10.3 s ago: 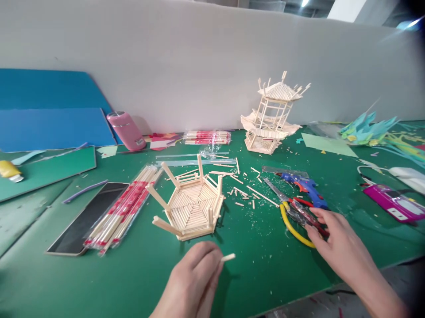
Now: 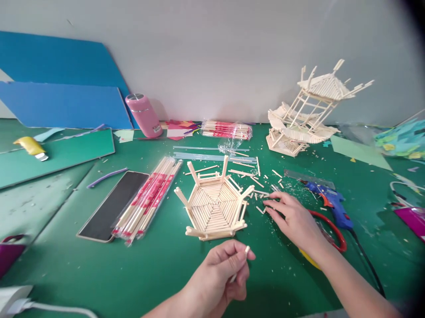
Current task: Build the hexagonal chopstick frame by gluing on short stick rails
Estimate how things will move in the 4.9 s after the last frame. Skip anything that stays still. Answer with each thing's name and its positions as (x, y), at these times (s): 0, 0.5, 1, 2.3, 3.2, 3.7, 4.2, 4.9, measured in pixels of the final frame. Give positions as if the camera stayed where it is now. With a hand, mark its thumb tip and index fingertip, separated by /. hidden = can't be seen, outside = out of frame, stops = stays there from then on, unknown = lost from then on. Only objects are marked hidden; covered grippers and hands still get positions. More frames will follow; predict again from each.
short wooden stick: (242, 261) (250, 265) (226, 253) (219, 237) (219, 236) (221, 244) (219, 241) (219, 239)
left hand: (250, 250)/(251, 261) (257, 268)/(253, 280) (229, 253)/(236, 251) (216, 231)/(224, 259) (216, 228)/(222, 254) (221, 240)/(224, 265) (216, 235)/(224, 264) (218, 232)/(226, 260)
right hand: (270, 207)/(263, 203) (257, 261)/(252, 267) (243, 252)/(239, 258) (238, 244)/(236, 234) (238, 244)/(235, 231) (238, 248)/(236, 232) (235, 245)/(237, 240) (236, 243)/(234, 243)

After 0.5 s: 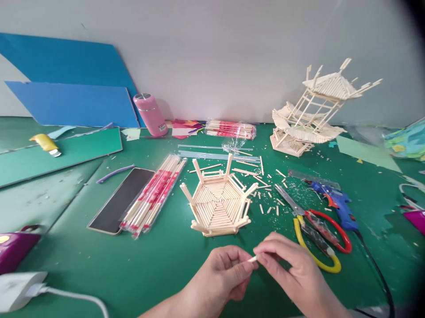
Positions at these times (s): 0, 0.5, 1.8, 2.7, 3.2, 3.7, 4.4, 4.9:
short wooden stick: (252, 260) (229, 247) (222, 232) (222, 232) (224, 239) (222, 237) (222, 234) (222, 238)
left hand: (259, 262)/(255, 274) (232, 247)/(238, 246) (219, 227)/(226, 253) (219, 223)/(225, 248) (224, 235)/(226, 259) (219, 230)/(226, 258) (221, 228)/(229, 254) (222, 232)/(224, 252)
right hand: (259, 256)/(255, 261) (245, 247)/(242, 253) (241, 239)/(238, 230) (240, 240)/(238, 227) (241, 244)/(239, 229) (237, 241)/(239, 236) (238, 239)/(237, 239) (242, 238)/(242, 245)

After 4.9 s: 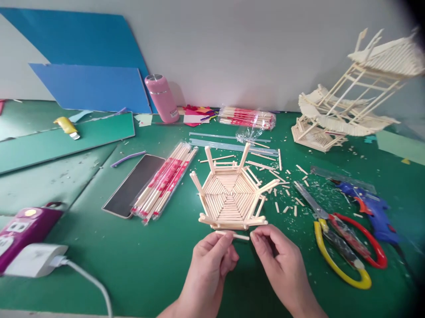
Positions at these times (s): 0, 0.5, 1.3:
short wooden stick: (233, 235) (208, 241) (224, 225)
left hand: (233, 229)/(235, 251) (210, 243)/(217, 241) (224, 231)/(230, 231)
right hand: (255, 238)/(254, 244) (385, 240)/(394, 228) (268, 220)/(264, 201)

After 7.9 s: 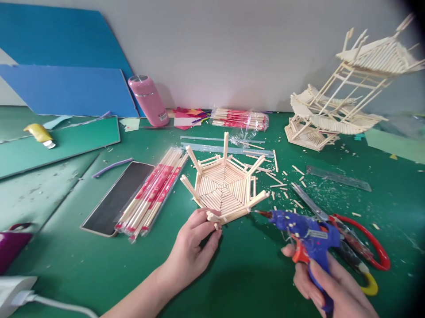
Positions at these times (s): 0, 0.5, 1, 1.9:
short wooden stick: (216, 225) (218, 247) (251, 238) (240, 222)
blue hot glue gun: (312, 236) (338, 223) (370, 206) (370, 206)
left hand: (218, 231)/(226, 234) (218, 250)/(228, 253) (256, 235)/(259, 238) (243, 223)/(246, 244)

